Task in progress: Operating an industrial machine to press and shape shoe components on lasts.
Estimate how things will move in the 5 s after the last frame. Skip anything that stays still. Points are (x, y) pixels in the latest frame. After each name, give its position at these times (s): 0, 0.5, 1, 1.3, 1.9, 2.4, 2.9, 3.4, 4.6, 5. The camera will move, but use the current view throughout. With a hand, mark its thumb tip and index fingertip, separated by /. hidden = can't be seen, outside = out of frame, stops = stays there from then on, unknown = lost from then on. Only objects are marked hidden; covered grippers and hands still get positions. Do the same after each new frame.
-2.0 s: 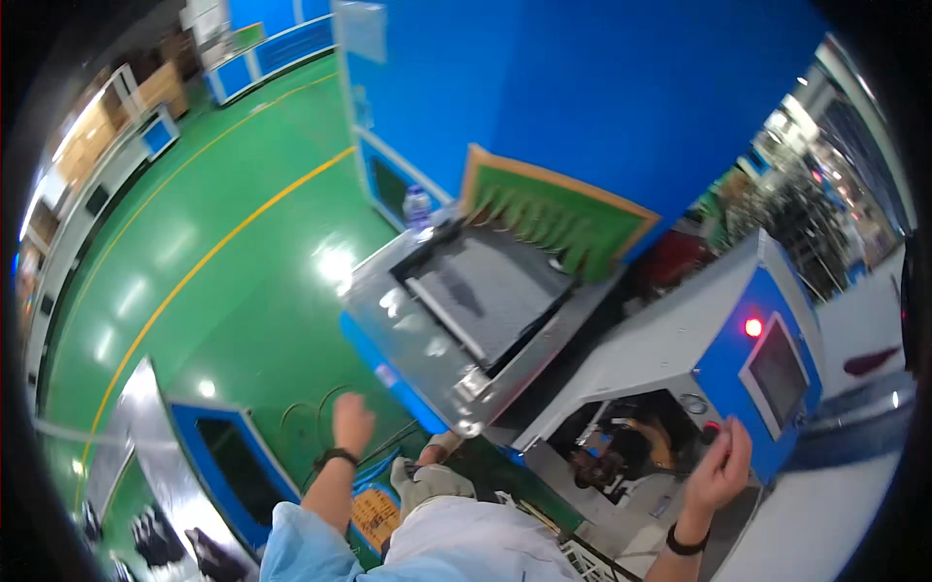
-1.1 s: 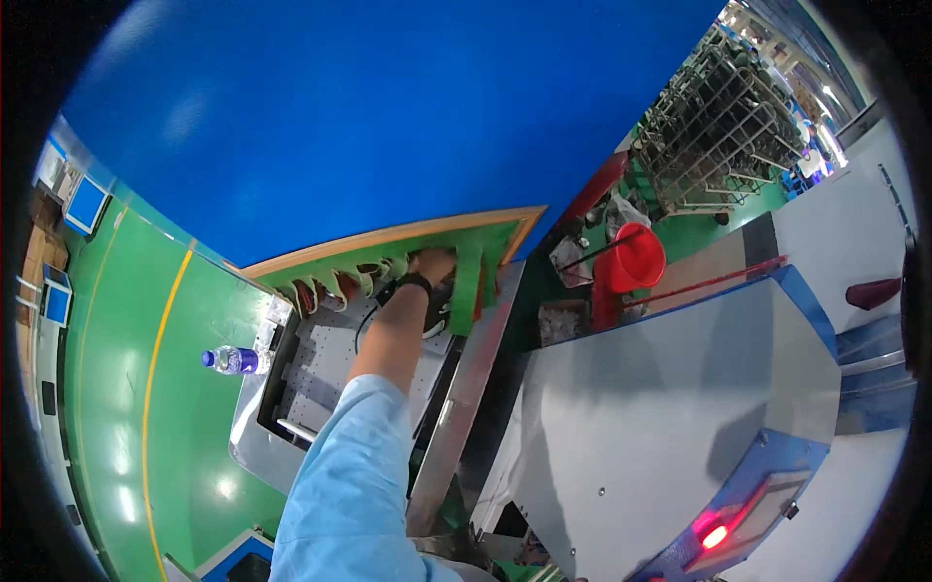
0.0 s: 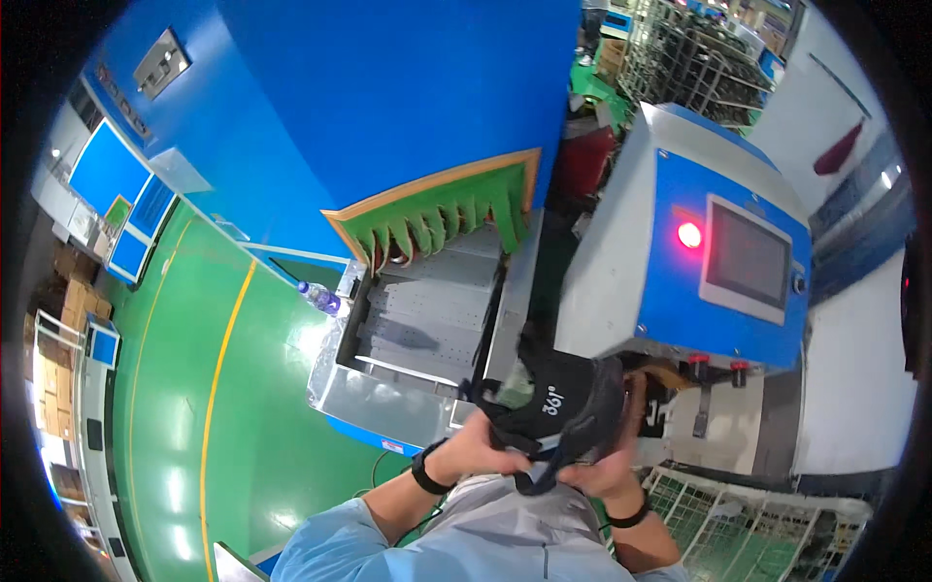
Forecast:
black sneaker with white stripe: (561, 409) (633, 462) (670, 445) (641, 425) (656, 405) (583, 509) (586, 488) (657, 544) (604, 478) (652, 518)
gray-green shoe last: (515, 386) (581, 445) hidden hidden hidden (622, 435) (677, 460) outside outside outside
left hand: (528, 471)/(536, 390) (603, 473)/(590, 480) (596, 467)/(586, 471) (569, 472)/(559, 474) (568, 453)/(561, 451) (573, 466)/(573, 485) (572, 449)/(570, 460) (669, 515)/(655, 509) (595, 465)/(587, 469) (654, 504)/(639, 503)
right hand: (559, 467)/(640, 372) (631, 482)/(666, 424) (664, 442)/(690, 398) (625, 425)/(655, 380) (639, 422)/(676, 391) (582, 537)/(598, 497) (668, 507)/(689, 477) unknown

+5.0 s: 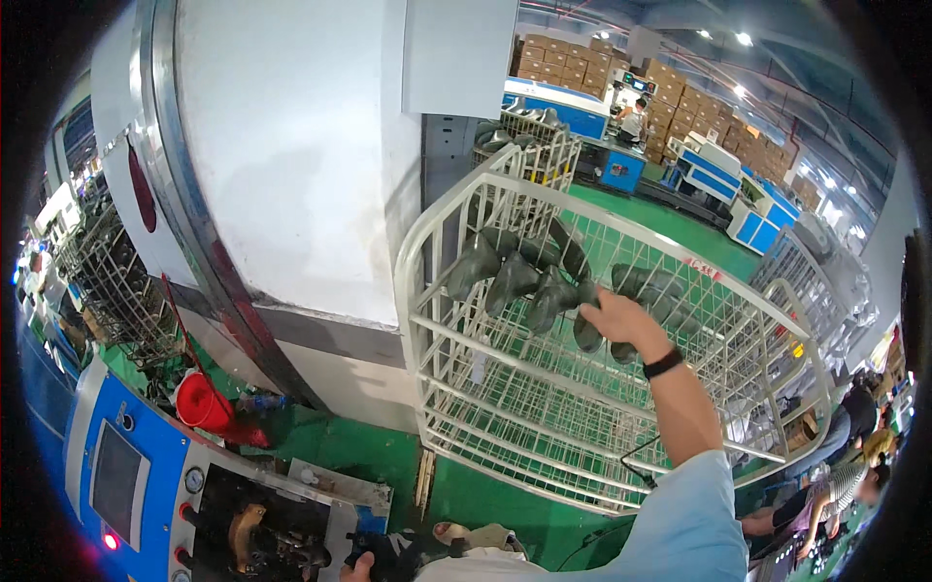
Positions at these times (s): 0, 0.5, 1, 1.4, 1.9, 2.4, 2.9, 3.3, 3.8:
black sneaker with white stripe: (386, 556) (379, 562) outside outside stops
black sneaker with white stripe: hidden hidden outside outside outside outside outside (283, 562) (272, 553)
gray-green shoe last: hidden hidden hidden hidden outside outside (289, 579) hidden hidden
left hand: (366, 557)/(375, 559) (359, 564)/(371, 562) outside outside outside outside outside outside outside
right hand: (586, 319)/(596, 289) (628, 348)/(634, 315) (502, 336)/(506, 316) (191, 566)/(161, 539) outside/(155, 555) outside (314, 561)/(305, 552) (295, 554)/(254, 521) (279, 547)/(245, 519)

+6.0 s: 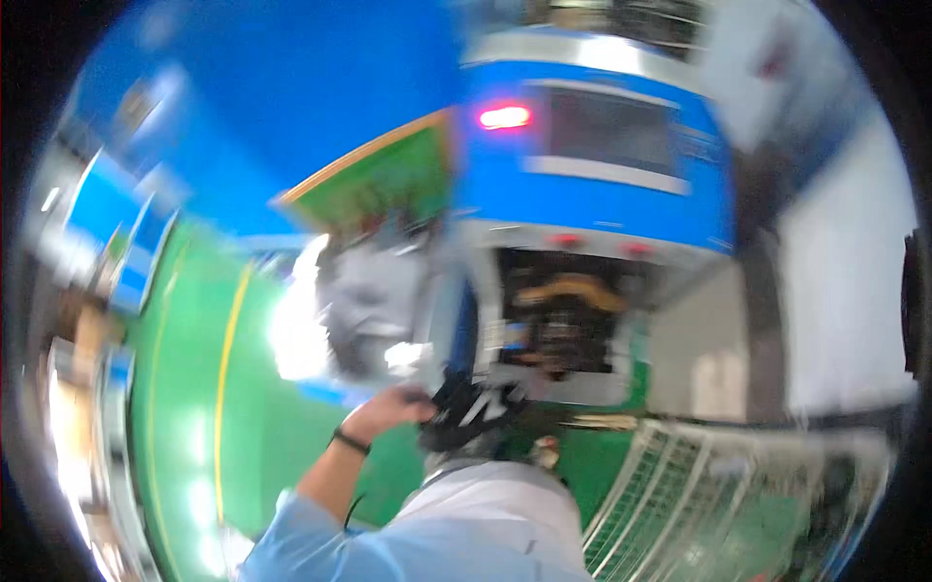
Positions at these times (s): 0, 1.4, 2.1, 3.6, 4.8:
black sneaker with white stripe: (354, 346) outside hidden hidden hidden
black sneaker with white stripe: (469, 410) outside hidden hidden hidden
black sneaker with white stripe: (402, 225) (402, 225) (402, 225) (595, 416) (583, 338)
left hand: (432, 411)/(433, 401) outside (401, 286)/(389, 274) (514, 394)/(516, 413) (522, 377)/(522, 391)
right hand: (760, 576)/(773, 574) (512, 402)/(504, 390) (488, 207)/(496, 170) (609, 404)/(609, 369) (567, 376)/(597, 335)

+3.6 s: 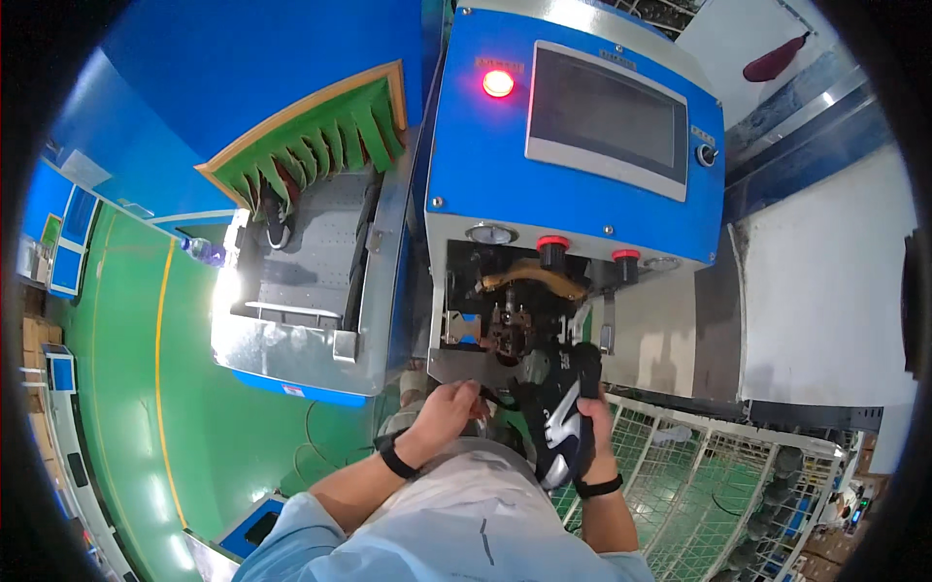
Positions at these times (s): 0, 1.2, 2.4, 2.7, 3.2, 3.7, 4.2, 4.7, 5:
black sneaker with white stripe: (562, 412) (554, 334) (565, 473) (494, 442) (369, 371) (266, 345) (261, 334) stops
black sneaker with white stripe: (278, 223) (278, 223) (278, 223) (278, 223) (278, 223) (278, 223) (304, 217) (436, 359) (542, 401)
gray-green shoe last: (534, 367) hidden outside outside hidden hidden hidden hidden hidden
gray-green shoe last: hidden hidden hidden hidden hidden hidden (296, 210) (401, 340) (514, 361)
left hand: (480, 392)/(481, 409) (487, 370)/(484, 383) (539, 445)/(529, 434) (561, 464)/(551, 441) (300, 378)/(308, 366) (278, 313)/(270, 319) (307, 222)/(301, 225) (403, 405)/(416, 344) (491, 442)/(478, 442)
right hand: (579, 404)/(577, 365) (534, 370)/(570, 332) outside outside (727, 484)/(731, 470) (455, 204)/(483, 157) (467, 225)/(486, 178) (455, 373)/(465, 311) (549, 394)/(563, 358)

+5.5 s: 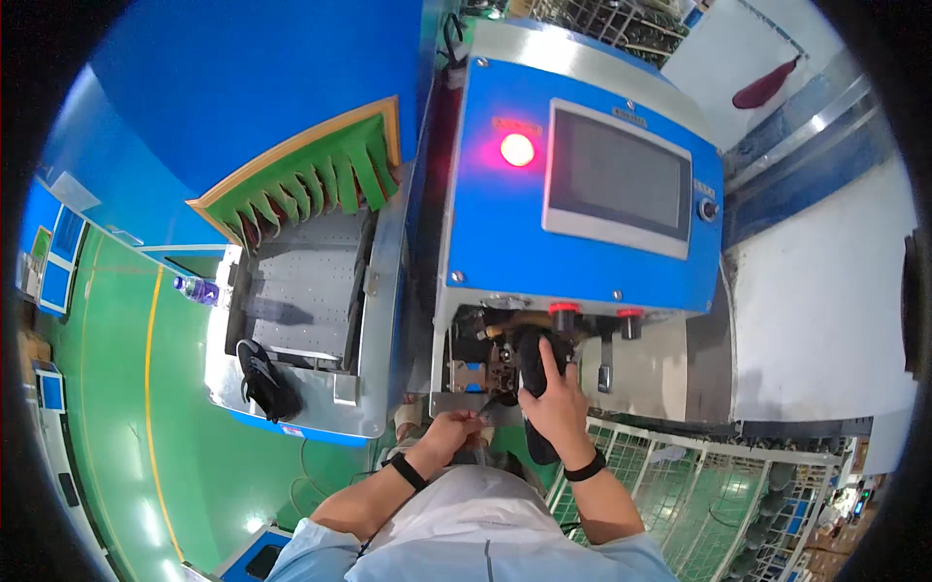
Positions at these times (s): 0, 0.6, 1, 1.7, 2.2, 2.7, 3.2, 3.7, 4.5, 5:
black sneaker with white stripe: (266, 380) (266, 380) (266, 380) hidden hidden hidden (253, 370) (278, 516) hidden hidden
black sneaker with white stripe: (536, 386) (553, 373) (537, 468) (489, 449) (498, 463) (508, 476) (278, 353) (297, 498) hidden hidden
gray-green shoe last: (529, 399) (538, 392) (543, 387) (674, 502) outside hidden hidden hidden hidden hidden
left hand: (484, 416)/(482, 423) (480, 414)/(484, 423) (518, 435)/(519, 465) (476, 415)/(480, 425) (576, 474)/(561, 468) (479, 470)/(470, 456) (307, 395)/(295, 391) (316, 528)/(306, 526) (279, 438)/(272, 430) (380, 236)/(365, 231)
right hand: (527, 391)/(543, 343) (539, 377)/(571, 338) (530, 491)/(549, 462) (636, 542)/(669, 520) outside outside (595, 439)/(597, 423) (517, 420)/(513, 403) (518, 279)/(531, 232) (491, 290)/(530, 241)

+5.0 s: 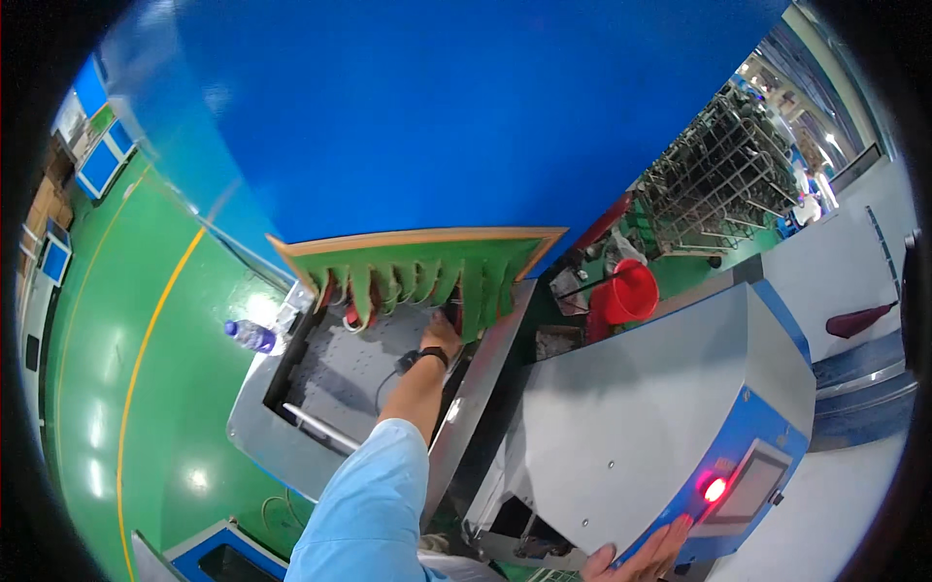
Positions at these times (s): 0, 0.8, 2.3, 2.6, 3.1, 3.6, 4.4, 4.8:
black sneaker with white stripe: (449, 320) outside outside (601, 575) (601, 556) outside outside outside
gray-green shoe last: hidden (504, 534) (581, 568) (585, 562) (589, 553) (594, 543) outside hidden
left hand: (481, 331)/(467, 318) (506, 578)/(517, 541) outside outside/(507, 575) (513, 570)/(504, 563) (559, 581)/outside outside outside
right hand: (629, 548)/(678, 530) outside/(585, 547) outside/(625, 563) (584, 561)/(625, 529) (590, 539)/(631, 517) outside outside unknown

